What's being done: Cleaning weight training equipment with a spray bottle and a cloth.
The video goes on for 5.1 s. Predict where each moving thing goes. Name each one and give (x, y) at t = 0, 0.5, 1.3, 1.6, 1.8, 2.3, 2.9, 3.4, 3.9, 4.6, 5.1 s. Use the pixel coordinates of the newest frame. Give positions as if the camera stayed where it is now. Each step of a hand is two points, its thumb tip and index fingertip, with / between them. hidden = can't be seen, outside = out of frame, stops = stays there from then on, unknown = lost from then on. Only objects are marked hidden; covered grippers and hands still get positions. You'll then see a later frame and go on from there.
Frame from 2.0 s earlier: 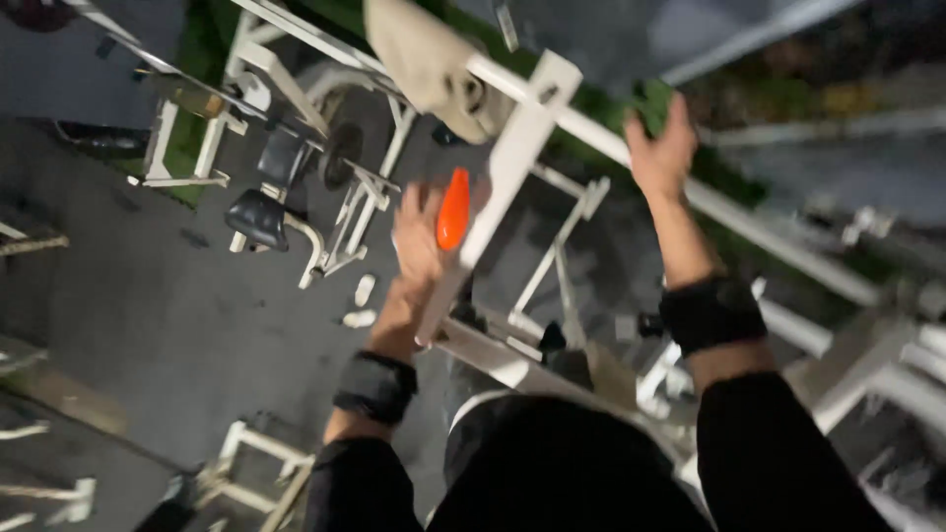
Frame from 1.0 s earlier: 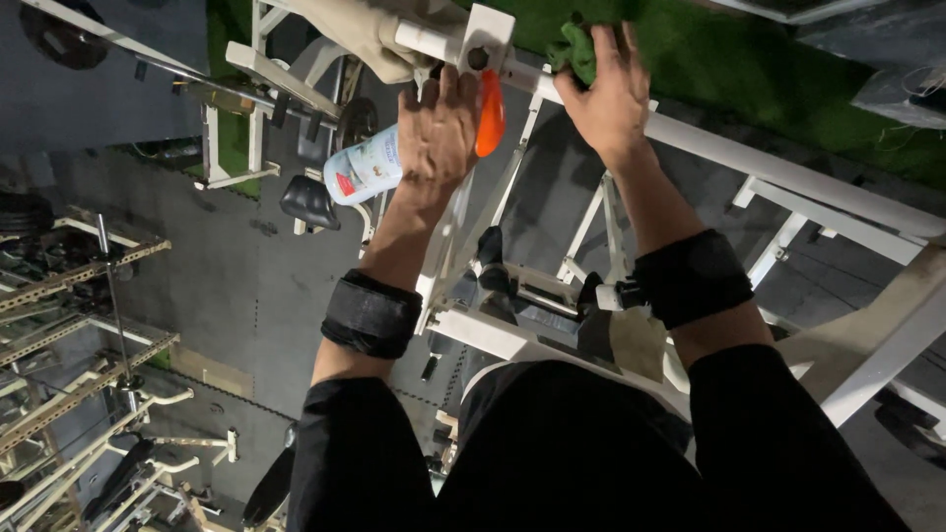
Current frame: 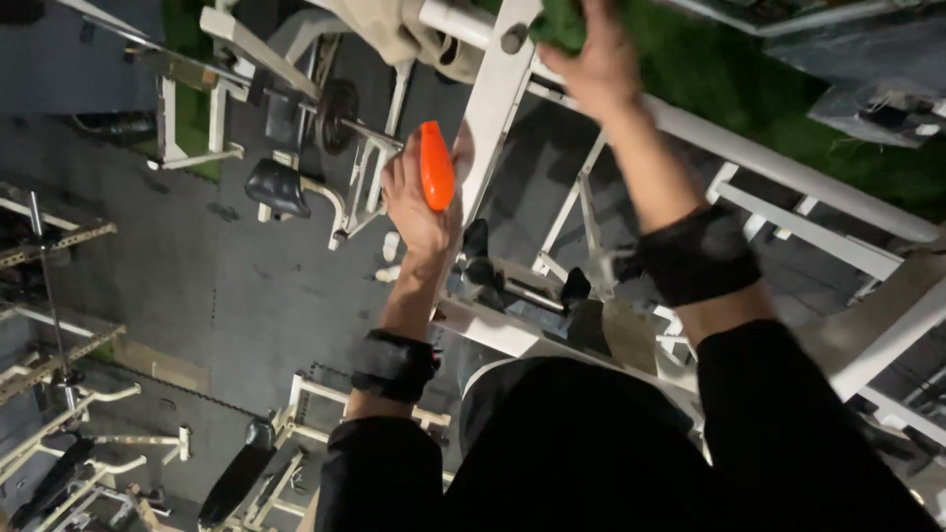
spray bottle with orange trigger head: (435, 174) (441, 170) (438, 174) (437, 171) (437, 169) (437, 170) (441, 168) (442, 176) (441, 168) (390, 191) (569, 258)
green cloth: (559, 24) (547, 40) (545, 47) (521, 97) (530, 86) (554, 80) (516, 110) (623, 115) (547, 47) (847, 214) (845, 385)
left hand: (462, 166)/(418, 130) (460, 163)/(420, 127) (460, 168)/(416, 131) (459, 164)/(415, 128) (458, 163)/(415, 129) (459, 165)/(415, 128) (461, 164)/(417, 128) (465, 167)/(421, 133) (460, 162)/(418, 129) (408, 171)/(391, 144) (582, 280)/(607, 225)
right hand: (541, 49)/outside (537, 62)/(559, 0) (536, 35)/(559, 12) (514, 122)/(525, 90) (521, 124)/(530, 89) (529, 104)/(536, 80) (517, 137)/(515, 107) (612, 127)/(624, 80) (540, 67)/(560, 37) (826, 229)/(870, 192) (821, 382)/(870, 376)

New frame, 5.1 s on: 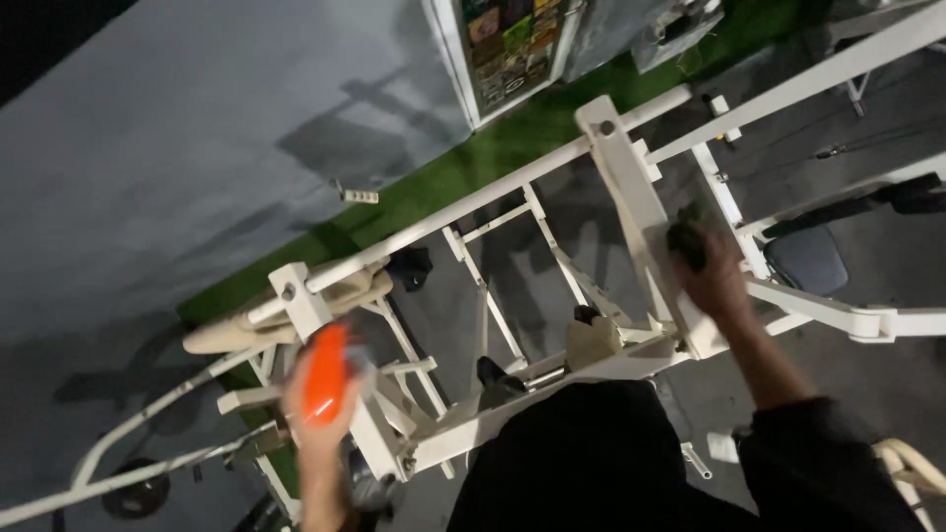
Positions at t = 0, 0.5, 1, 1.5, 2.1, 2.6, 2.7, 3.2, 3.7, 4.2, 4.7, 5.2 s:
spray bottle with orange trigger head: (334, 371) (575, 195) (578, 181) (567, 200) (524, 234) (505, 234) (493, 246) (472, 255) (460, 262) (424, 286) (379, 324) (376, 342)
green cloth: (687, 241) (684, 247) (685, 247) (654, 207) (608, 137) (615, 121) (640, 100) (589, 130) (635, 118) (632, 114) (616, 115) (591, 102)
left hand: (362, 372)/(337, 339) (590, 205)/(591, 176) (594, 190)/(582, 155) (582, 209)/(569, 172) (541, 237)/(533, 212) (526, 238)/(513, 202) (514, 241)/(502, 208) (493, 255)/(474, 224) (480, 260)/(464, 232) (444, 286)/(429, 261) (393, 314)/(380, 289) (389, 333)/(374, 306)
right hand: (673, 255)/(690, 221) (669, 268)/(703, 230) (669, 268)/(703, 231) (646, 222)/(663, 184) (601, 150)/(603, 109) (619, 89)/(624, 76) (636, 71)/(642, 56) (613, 149)/(598, 124) (630, 137)/(638, 103) (621, 132)/(633, 121) (608, 124)/(619, 107) (587, 124)/(577, 102)

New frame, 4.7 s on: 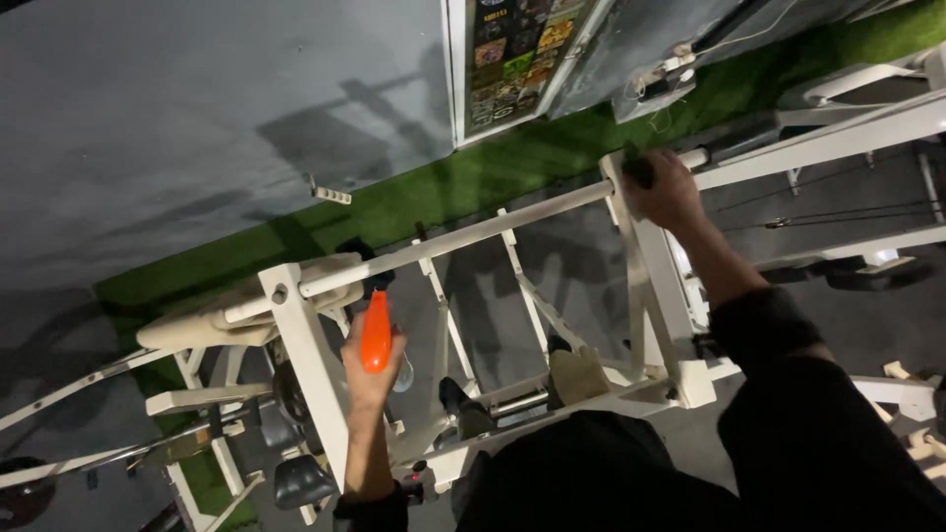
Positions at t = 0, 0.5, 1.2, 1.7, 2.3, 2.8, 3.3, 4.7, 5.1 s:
spray bottle with orange trigger head: (381, 343) (376, 362) (381, 425) (389, 427) (421, 413) (429, 434) (424, 433) (366, 466) (396, 422)
green cloth: (639, 168) (617, 152) (665, 325) (660, 315) (670, 285) (669, 280) hidden (654, 229) (643, 218)
left hand: (397, 333)/(388, 306) (392, 353)/(379, 323) (383, 404)/(374, 374) (396, 401)/(390, 370) (430, 389)/(430, 374) (436, 408)/(428, 377) (426, 411)/(417, 381) (380, 454)/(362, 427) (411, 414)/(390, 382)
right hand: (630, 175)/(642, 161) (610, 172)/(604, 149) (641, 366)/(642, 344) (654, 355)/(660, 332) (647, 315)/(665, 289) (663, 288)/(660, 270) (670, 326)/(661, 317) (644, 274)/(629, 243) (640, 260)/(631, 238)

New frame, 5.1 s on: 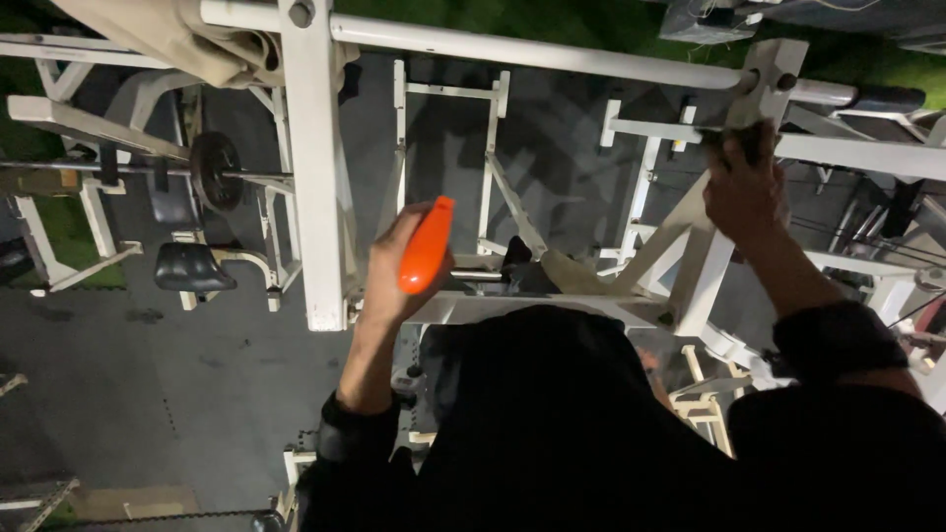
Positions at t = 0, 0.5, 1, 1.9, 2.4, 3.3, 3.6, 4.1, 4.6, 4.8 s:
spray bottle with orange trigger head: (424, 253) (602, 160) (648, 158) (596, 140) (478, 179) (408, 250) (422, 261) (374, 250) (400, 258) (408, 266)
green cloth: (743, 143) (764, 163) (765, 163) (728, 157) (701, 206) (713, 277) (709, 273) (714, 275) (725, 277) (722, 287)
left hand: (443, 250)/(433, 206) (646, 188)/(669, 149) (704, 174)/(716, 148) (616, 165)/(623, 107) (506, 194)/(502, 140) (418, 233)/(407, 191) (419, 283)/(412, 221) (394, 243)/(374, 234) (416, 261)/(401, 253) (428, 262)/(415, 254)
right hand: (710, 187)/(714, 160) (753, 186)/(767, 160) (745, 189)/(772, 158) (701, 192)/(699, 162) (692, 240)/(683, 210) (679, 278)/(733, 261) (670, 276)/(725, 259) (681, 271)/(732, 260) (701, 285)/(725, 270) (689, 295)/(717, 279)

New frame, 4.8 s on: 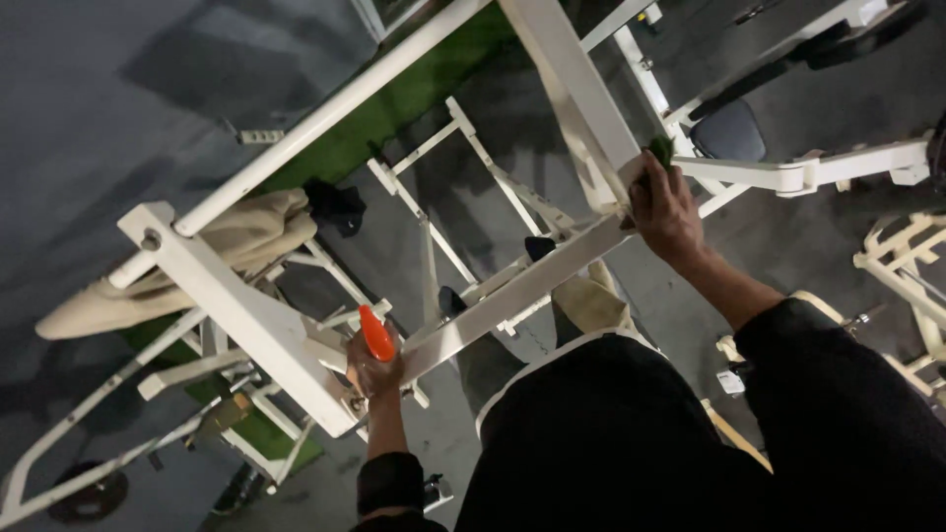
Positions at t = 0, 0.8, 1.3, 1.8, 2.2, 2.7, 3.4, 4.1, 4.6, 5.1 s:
spray bottle with orange trigger head: (378, 341) (377, 339) (372, 333) (372, 339) (371, 358) (374, 341) (388, 329) (387, 338) (375, 482) outside
green cloth: (658, 157) (533, 251) (603, 214) (609, 220) (573, 226) (599, 261) (478, 286) (477, 287) (437, 311) (428, 331)
left hand: (392, 327)/(380, 328) (396, 317)/(380, 319) (386, 315)/(369, 317) (388, 324)/(371, 321) (386, 323)/(367, 314) (391, 320)/(374, 323) (393, 317)/(377, 323) (410, 328)/(392, 322) (383, 462)/(365, 459) outside
right hand: (635, 188)/(647, 153) (509, 293)/(502, 270) (577, 244)/(578, 220) (596, 265)/(590, 234) (554, 260)/(549, 239) (589, 281)/(586, 256) (482, 336)/(456, 308) (493, 327)/(465, 295) (418, 352)/(397, 335) (443, 382)/(406, 366)

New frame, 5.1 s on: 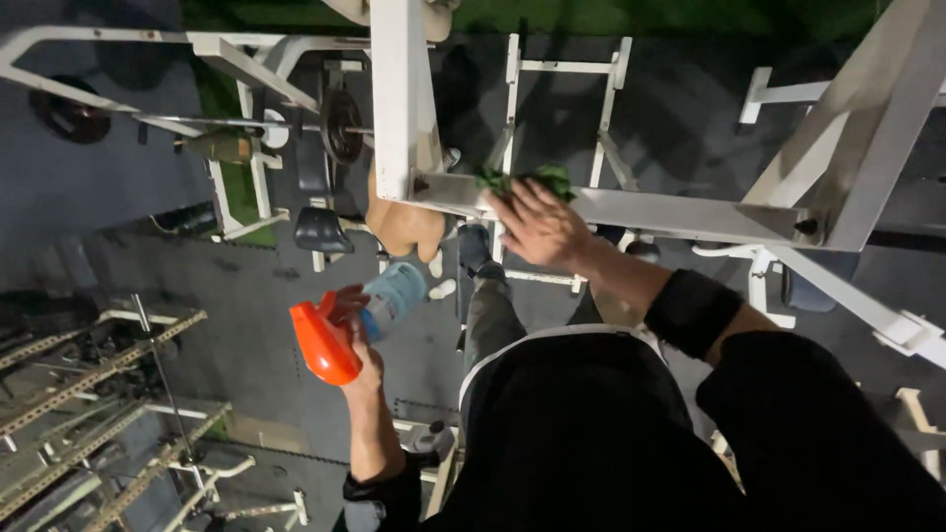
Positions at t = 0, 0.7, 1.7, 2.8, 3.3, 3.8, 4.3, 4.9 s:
spray bottle with orange trigger head: (359, 318) (384, 330) (403, 276) (418, 229) (436, 209) (415, 213) (411, 212) (396, 206)
green cloth: (526, 182) (564, 177) (651, 184) (354, 38) outside outside outside (828, 211)
left hand: (356, 316)/(356, 305) (380, 330)/(372, 308) (404, 273)/(383, 240) (432, 226)/(406, 192) (457, 218)/(437, 181) (436, 212)/(430, 177) (429, 208)/(416, 170) (413, 191)/(397, 156)
right hand: (497, 239)/(484, 195) (532, 228)/(527, 192) (600, 224)/(618, 188) (386, 64)/(367, 61) outside outside outside (782, 241)/(812, 218)

